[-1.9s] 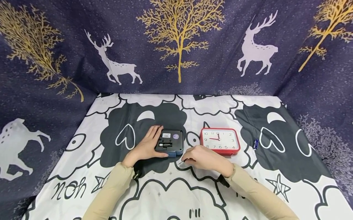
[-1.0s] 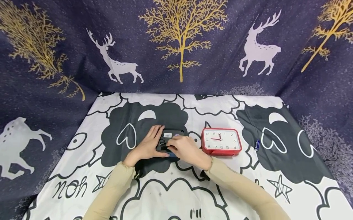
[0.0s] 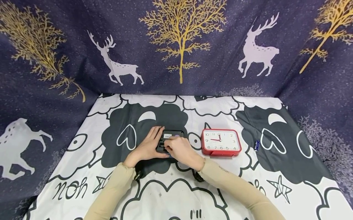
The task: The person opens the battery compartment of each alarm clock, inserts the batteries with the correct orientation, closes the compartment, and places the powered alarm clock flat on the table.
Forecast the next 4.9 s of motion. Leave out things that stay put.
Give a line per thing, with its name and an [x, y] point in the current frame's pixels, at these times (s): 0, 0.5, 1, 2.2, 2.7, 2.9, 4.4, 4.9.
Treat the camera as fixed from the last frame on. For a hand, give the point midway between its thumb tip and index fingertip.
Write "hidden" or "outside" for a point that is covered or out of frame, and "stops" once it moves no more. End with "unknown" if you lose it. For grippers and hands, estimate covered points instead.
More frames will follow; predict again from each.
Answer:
right hand: [165, 148] [166, 149] [165, 149] [164, 147] [165, 147] [165, 148] [171, 143] [180, 138]

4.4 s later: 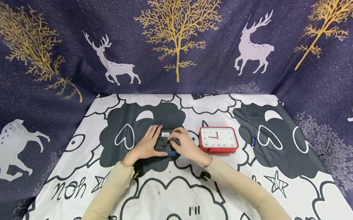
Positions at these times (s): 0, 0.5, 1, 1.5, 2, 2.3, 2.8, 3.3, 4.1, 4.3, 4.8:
left hand: [163, 140] [163, 140] [163, 139] [149, 128] [148, 136] [149, 136] [148, 135] [149, 134] [149, 133] [150, 133] [155, 135]
right hand: [169, 141] [177, 136] [180, 137] [180, 139] [180, 140] [179, 140] [178, 140] [180, 138] [180, 136] stops

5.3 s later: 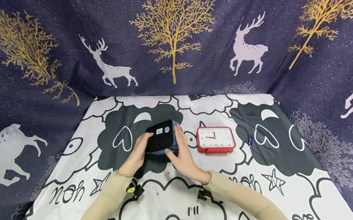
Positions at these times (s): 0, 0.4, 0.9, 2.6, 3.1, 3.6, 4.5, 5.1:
blue alarm clock: [162, 137] [163, 137] [163, 135] [161, 135] [154, 135] [155, 135] [159, 136] [162, 136]

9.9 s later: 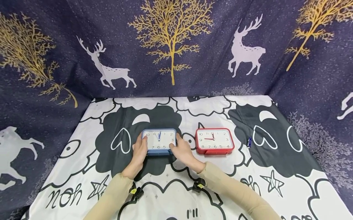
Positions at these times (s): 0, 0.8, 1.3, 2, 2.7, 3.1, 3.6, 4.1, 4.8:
left hand: [142, 135] [142, 135] [143, 136] [151, 133] [175, 136] [182, 134] [186, 135] [192, 137] [198, 136]
right hand: [173, 138] [173, 139] [174, 142] [176, 149] [192, 138] [207, 130] [213, 130] [219, 128] [225, 130]

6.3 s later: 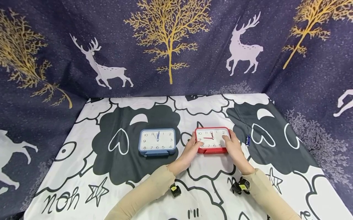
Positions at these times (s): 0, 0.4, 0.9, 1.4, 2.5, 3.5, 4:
left hand: [198, 136] [198, 137] [197, 137] [197, 136] [197, 131] [197, 129] [199, 132]
right hand: [228, 133] [227, 132] [226, 132] [225, 131] [222, 133] [223, 131] [218, 131]

